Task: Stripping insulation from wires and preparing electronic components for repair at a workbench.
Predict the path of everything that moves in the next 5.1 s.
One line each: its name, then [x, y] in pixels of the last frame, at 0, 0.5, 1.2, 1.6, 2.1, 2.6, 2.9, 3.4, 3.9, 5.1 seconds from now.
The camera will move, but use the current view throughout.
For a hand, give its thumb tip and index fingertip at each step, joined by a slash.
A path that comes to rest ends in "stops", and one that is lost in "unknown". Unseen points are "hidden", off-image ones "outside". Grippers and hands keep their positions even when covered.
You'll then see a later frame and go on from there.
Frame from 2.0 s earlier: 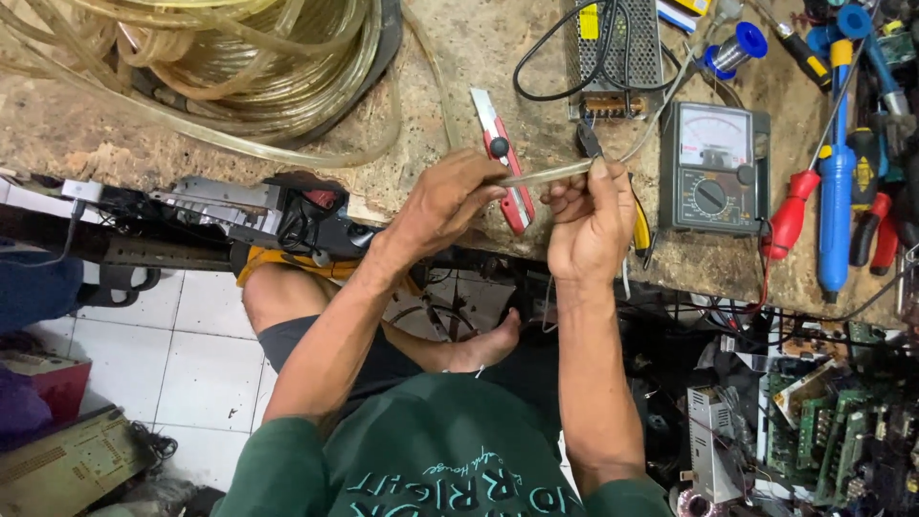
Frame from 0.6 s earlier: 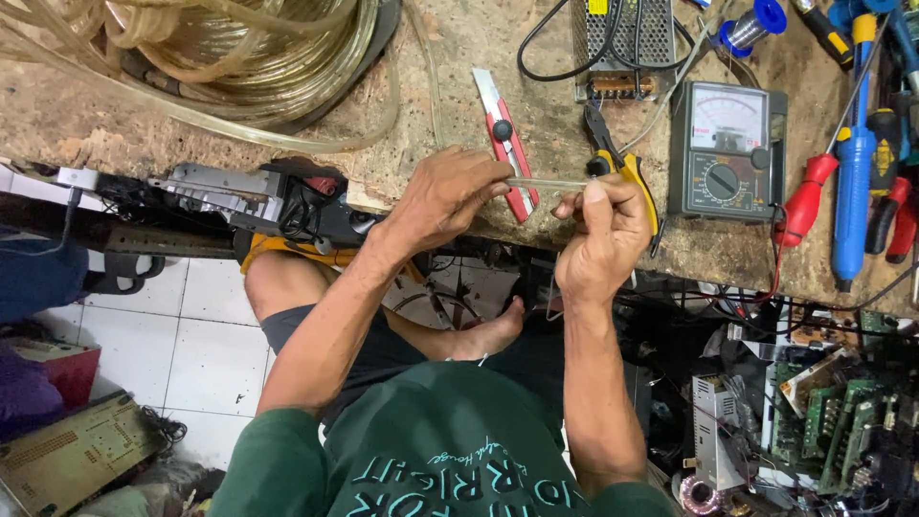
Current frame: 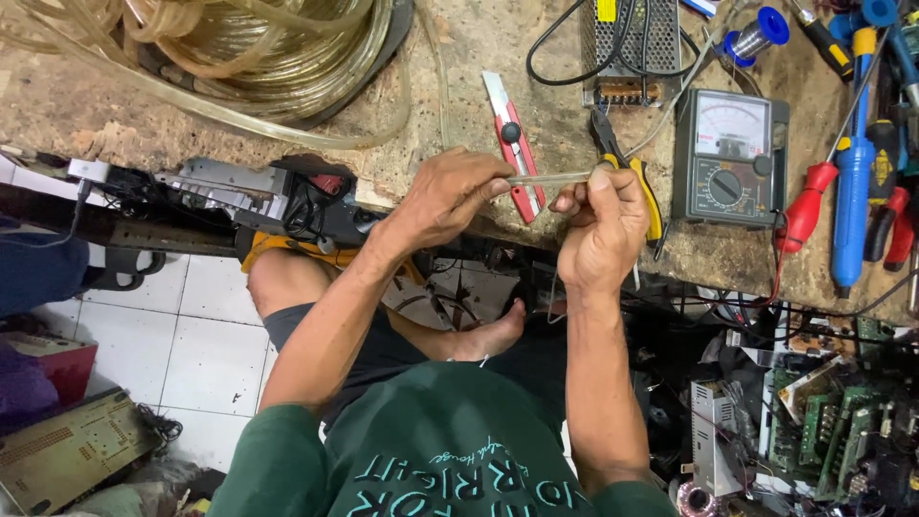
clear yellowish tube cable: [549, 178] [547, 165] [546, 154] [544, 156] [542, 153] [543, 156] [540, 160] [515, 184] [505, 211] [500, 215]
red utility knife: [513, 144] [513, 144] [513, 144] [513, 144] [513, 144] [513, 144] [513, 144] [513, 144] [521, 146] [559, 150]
left hand: [503, 181]/[520, 181] [496, 177]/[509, 182] [494, 166]/[505, 175] [496, 168]/[504, 178] [497, 158]/[506, 176] [496, 161]/[503, 178] [492, 164]/[501, 179] [509, 212]/[519, 155] [490, 217]/[517, 203] [491, 213]/[510, 218]
right hand: [601, 176]/[596, 186] [602, 160]/[590, 166] [601, 151]/[585, 151] [563, 167]/[561, 160] [561, 161]/[566, 160] [556, 165]/[566, 166] [551, 168]/[563, 166] [525, 187]/[538, 179] [512, 197]/[532, 164] [505, 213]/[519, 207]

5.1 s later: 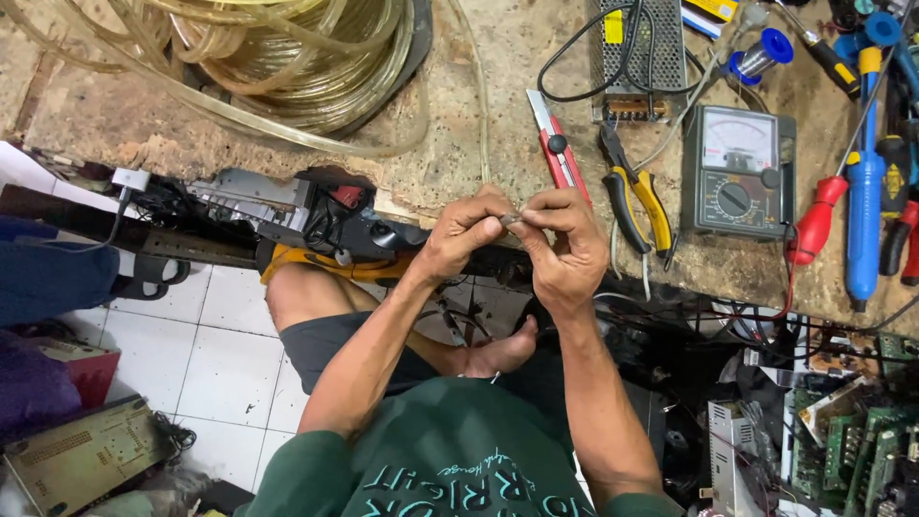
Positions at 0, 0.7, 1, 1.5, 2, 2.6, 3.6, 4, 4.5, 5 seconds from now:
right hand: [513, 217]/[526, 212] [516, 227]/[534, 230] [515, 230]/[536, 218] [512, 217]/[529, 217] [517, 211]/[528, 213] [541, 181]/[553, 161] [531, 167]/[555, 153] [552, 161]/[569, 145] [517, 203]/[526, 138] [522, 180]/[514, 155]

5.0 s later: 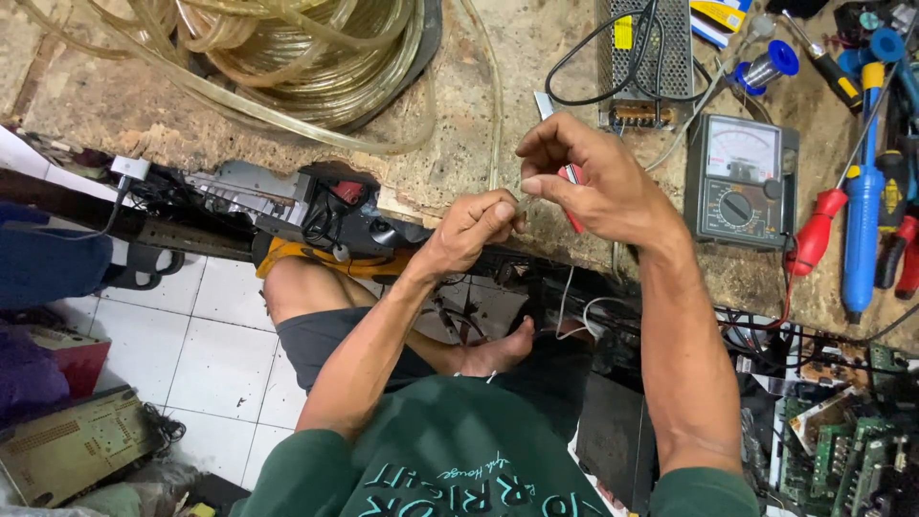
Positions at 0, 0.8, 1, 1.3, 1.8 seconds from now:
red utility knife: [570, 174] [566, 156] stops
right hand: [530, 183]/[523, 158] [562, 185]/[568, 176] [551, 191]/[559, 178] stops

